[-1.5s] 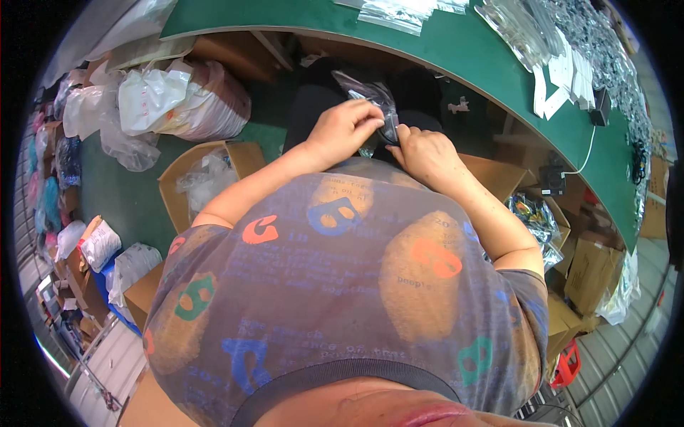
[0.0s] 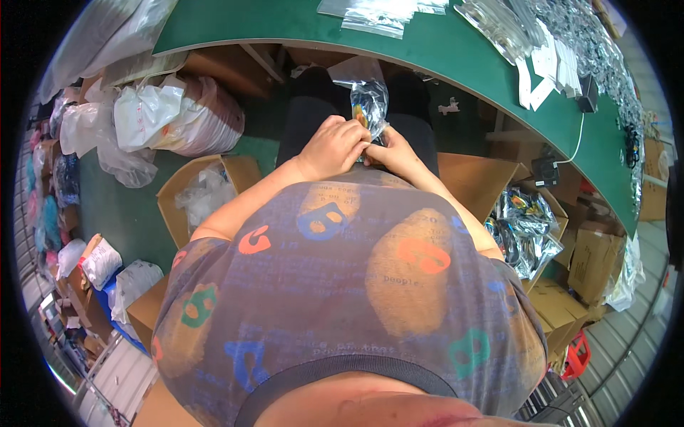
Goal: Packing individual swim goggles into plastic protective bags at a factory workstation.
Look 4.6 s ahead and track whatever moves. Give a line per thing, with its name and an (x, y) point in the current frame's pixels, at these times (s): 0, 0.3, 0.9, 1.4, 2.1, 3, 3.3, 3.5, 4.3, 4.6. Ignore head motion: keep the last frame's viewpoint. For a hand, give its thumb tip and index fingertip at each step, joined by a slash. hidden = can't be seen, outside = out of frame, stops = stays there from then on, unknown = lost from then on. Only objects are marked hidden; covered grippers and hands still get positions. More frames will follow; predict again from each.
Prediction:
swim goggles with iridescent lenses: (369, 115) (359, 124) (353, 117) (363, 110) (355, 123) (366, 121) (369, 170) (364, 162) (358, 150) (362, 151)
clear zip bag: (366, 99) (353, 104) (347, 107) (354, 102) (350, 115) (367, 119) (373, 169) (366, 162) (364, 151) (361, 150)
left hand: (363, 146)/(362, 141) (361, 128)/(372, 118) (340, 97)/(366, 102) (352, 115)/(350, 112) (359, 140)/(360, 136) (358, 139)/(347, 137) (360, 171)/(347, 160) (350, 161)/(339, 153) (372, 165)/(365, 145) (364, 115)/(365, 114)
right hand: (363, 149)/(362, 135) (360, 159)/(354, 141) (366, 141)/(363, 125) (380, 125)/(368, 119) (370, 129)/(372, 130) (372, 142)/(374, 137) (380, 117)/(368, 114) (367, 127)/(352, 152) (370, 124)/(356, 147) (369, 124)/(354, 144)

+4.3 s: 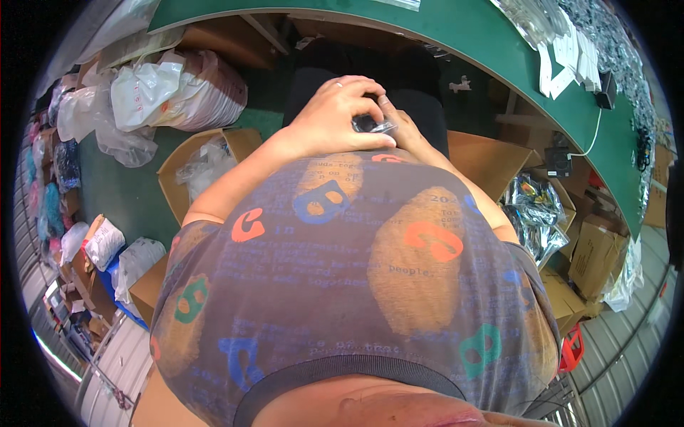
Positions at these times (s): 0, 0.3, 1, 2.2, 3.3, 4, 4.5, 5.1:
swim goggles with iridescent lenses: (367, 125) (370, 126) (373, 128) (385, 119) stops
clear zip bag: (373, 126) (369, 125) (371, 126) (395, 110) (393, 111) (389, 111) (388, 116) (387, 117)
left hand: (381, 141)/(374, 120) (374, 89)/(376, 88) (358, 150)/(366, 117) (397, 112)/(390, 102) (383, 102)/(380, 101) (384, 102)/(379, 101) (383, 103)/(381, 103) (386, 110)/(380, 109)
right hand: (379, 98)/(364, 121) (378, 98)/(362, 118) (380, 98)/(364, 121) (420, 107)/(421, 104) (419, 102)/(414, 100) (409, 101)/(406, 99) (402, 105)/(398, 105) (400, 108)/(396, 105)

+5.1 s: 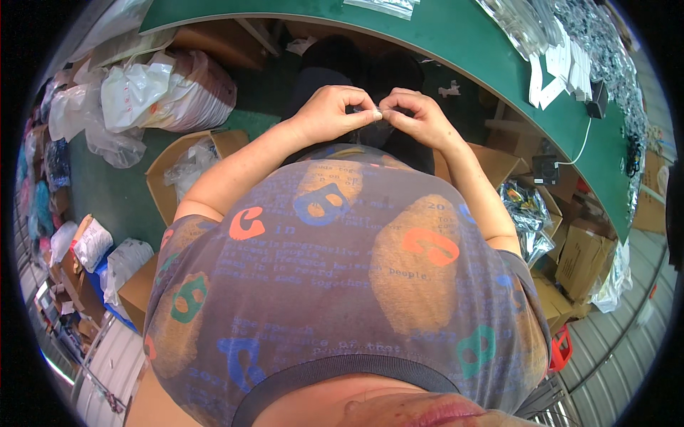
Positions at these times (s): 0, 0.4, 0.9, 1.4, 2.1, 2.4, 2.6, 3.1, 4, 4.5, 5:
clear zip bag: (375, 126) (363, 133) (366, 128) (370, 112) (374, 117) (367, 124) (365, 123) (366, 121) (373, 110) stops
left hand: (374, 119)/(368, 117) (351, 139)/(343, 134) (369, 134)/(382, 101) (378, 123)/(383, 99) (374, 126)/(377, 117) (357, 128)/(360, 119) (351, 127)/(353, 116) (354, 124)/(353, 119) (378, 114)/(380, 101) (377, 113)/(378, 90) (379, 120)/(380, 93)
right hand: (388, 117)/(384, 114) (375, 138)/(369, 135) (381, 128)/(372, 129) (388, 118)/(386, 112) (389, 121)/(386, 115) (382, 129)/(377, 124) (379, 128)/(375, 123) (381, 127)/(377, 121) (391, 107)/(389, 101) (386, 106)/(384, 100) (382, 107)/(379, 107)

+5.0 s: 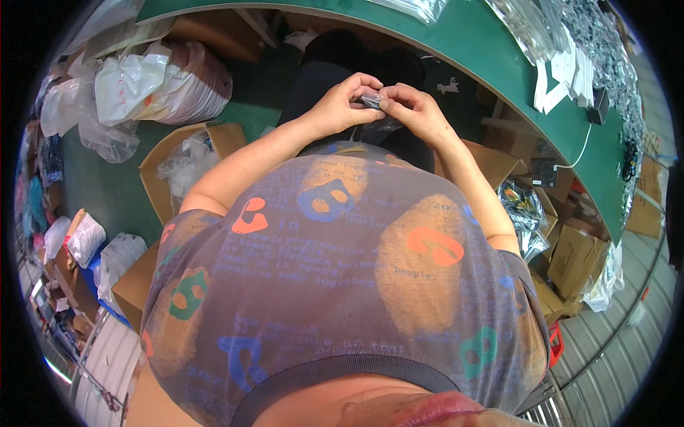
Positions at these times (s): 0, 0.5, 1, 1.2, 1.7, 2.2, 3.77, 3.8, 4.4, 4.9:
clear zip bag: (373, 111) (373, 112) (361, 111) (369, 118) (381, 121) (386, 119) hidden hidden hidden hidden
left hand: (379, 116)/(381, 88) (381, 119)/(384, 91) (367, 129)/(376, 98) (373, 132)/(385, 100) (369, 134)/(377, 98) (376, 123)/(382, 118) (353, 119)/(363, 110) (351, 116)/(360, 107) (288, 86)/(292, 83) (280, 106)/(283, 97)
right hand: (383, 103)/(379, 103) (381, 110)/(378, 107) (375, 122)/(374, 122) (383, 126)/(382, 124) (389, 129)/(388, 118) (393, 153)/(395, 136) (529, 231)/(531, 225) (524, 220)/(526, 213) (389, 100)/(391, 101) (363, 90)/(365, 90)

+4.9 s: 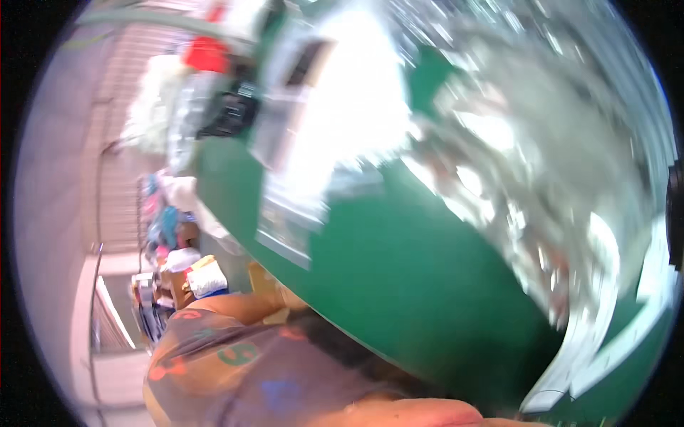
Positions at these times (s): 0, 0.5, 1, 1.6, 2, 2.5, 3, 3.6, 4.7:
clear plastic scrap: hidden hidden hidden (362, 277) outside hidden hidden hidden hidden
black swim goggles with reddish lenses: (224, 112) (224, 112) (224, 112) (224, 112) (224, 112) (224, 112) (235, 122) (190, 320) (296, 313)
black swim goggles: (240, 115) (240, 115) (240, 115) (240, 115) (240, 115) (240, 115) (240, 115) (121, 268) (171, 186)
left hand: (323, 281)/(328, 270) (329, 300)/(334, 288) (331, 301)/(336, 287) (342, 253)/(350, 237) (325, 268)/(327, 259) (322, 265)/(324, 260) (314, 264)/(315, 258) (213, 299)/(194, 260) (275, 327)/(290, 327)
right hand: (463, 227)/(466, 225) (459, 222)/(461, 219) (460, 227)/(461, 223) (373, 297)/(361, 288) (197, 21)/outside (199, 45)/(215, 25) (193, 49)/(209, 46) (113, 282)/(110, 261) unknown

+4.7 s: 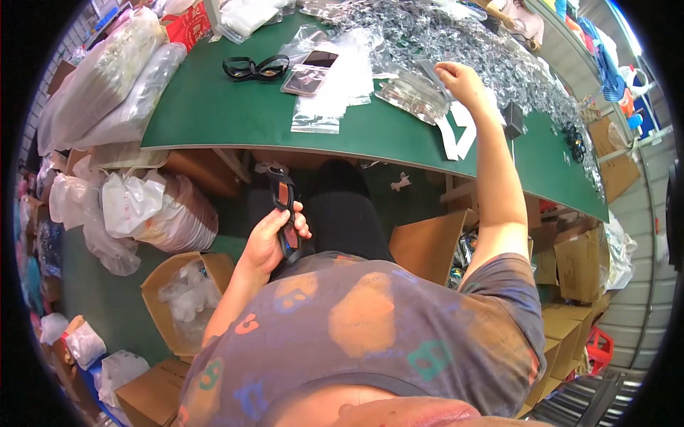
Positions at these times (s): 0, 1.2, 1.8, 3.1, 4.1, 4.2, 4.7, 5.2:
black swim goggles with reddish lenses: (285, 213) (298, 209) (304, 196) (296, 211) (315, 217) (318, 217) (324, 214) (319, 216)
clear molded plastic insert: (411, 100) (380, 115) (301, 199) (296, 209) (314, 216) (317, 216) (321, 211) hidden
white paper label strip: (448, 137) (448, 137) (448, 137) (448, 137) (442, 140) (438, 141) (329, 207) (314, 214)
left hand: (286, 212)/(300, 207) (298, 201)/(309, 200) (300, 194)/(312, 183) (296, 208)/(304, 200) (317, 228)/(326, 208) (319, 229)/(328, 209) (321, 215)/(336, 215) (313, 214)/(324, 213)
right hand: (437, 71)/(436, 67) (388, 114)/(396, 125) (318, 189)/(316, 196) (397, 51)/(391, 53) (436, 167)/(445, 156) (436, 171)/(441, 160) (335, 234)/(330, 227) (326, 238)/(325, 227)

